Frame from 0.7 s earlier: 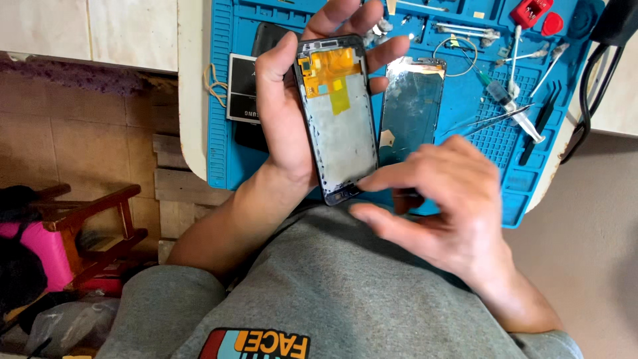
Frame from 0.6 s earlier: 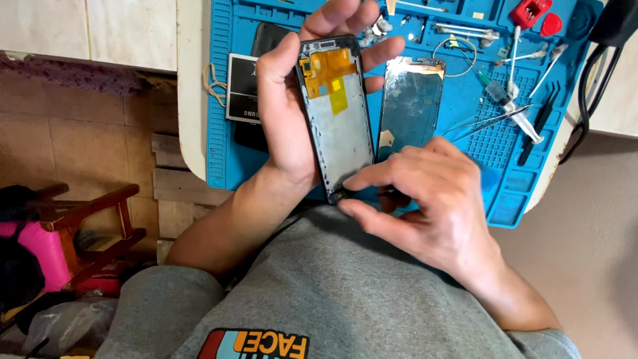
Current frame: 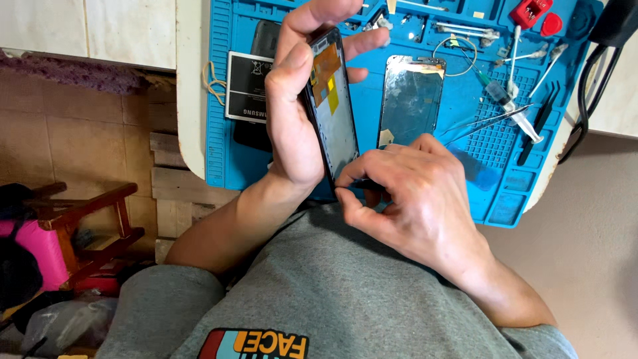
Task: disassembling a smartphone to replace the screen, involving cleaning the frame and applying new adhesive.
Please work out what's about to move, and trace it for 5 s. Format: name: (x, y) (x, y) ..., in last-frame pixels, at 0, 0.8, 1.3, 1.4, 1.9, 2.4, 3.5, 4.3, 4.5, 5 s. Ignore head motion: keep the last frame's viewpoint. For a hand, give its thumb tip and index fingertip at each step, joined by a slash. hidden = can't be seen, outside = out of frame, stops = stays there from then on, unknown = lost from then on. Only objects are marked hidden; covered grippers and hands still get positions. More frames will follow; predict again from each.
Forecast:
smartphone frame with orange flex cable: (333, 112) (334, 113) (334, 111) (332, 110) (347, 119) (336, 110) (342, 104) (345, 106) (344, 112) (338, 122)
left hand: (304, 54)/(341, 14) (298, 51)/(342, 13) (296, 50)/(333, 19) (294, 47)/(333, 19) (301, 28)/(365, 13) (291, 47)/(327, 29) (291, 59)/(330, 10) (290, 26)/(336, 24) (296, 21)/(343, 23) (289, 36)/(353, 5)
right hand: (343, 187)/(346, 186) (352, 189)/(350, 189) (345, 187)/(343, 186) (346, 187)/(344, 186) (383, 188)/(384, 189) (354, 202)/(375, 177) (361, 188)/(370, 190) (402, 180)/(393, 176) (454, 151)/(444, 145) (430, 100)/(429, 98)

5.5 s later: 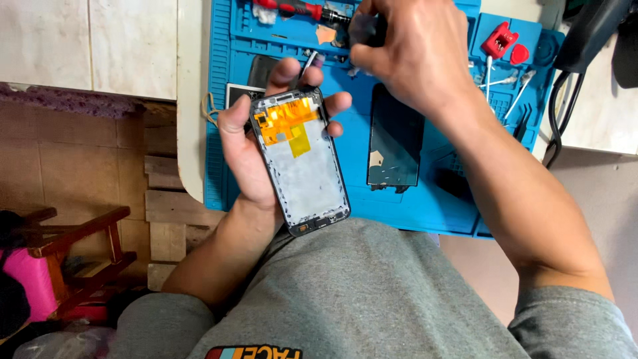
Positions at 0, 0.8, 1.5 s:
smartphone frame with orange flex cable: (301, 162) (311, 166) (360, 162)
left hand: (246, 101)/(294, 67) (259, 100)/(307, 70) (321, 77)/(374, 62)
right hand: (360, 48)/(372, 29) (386, 84)/(387, 78) (481, 113)/(515, 78)

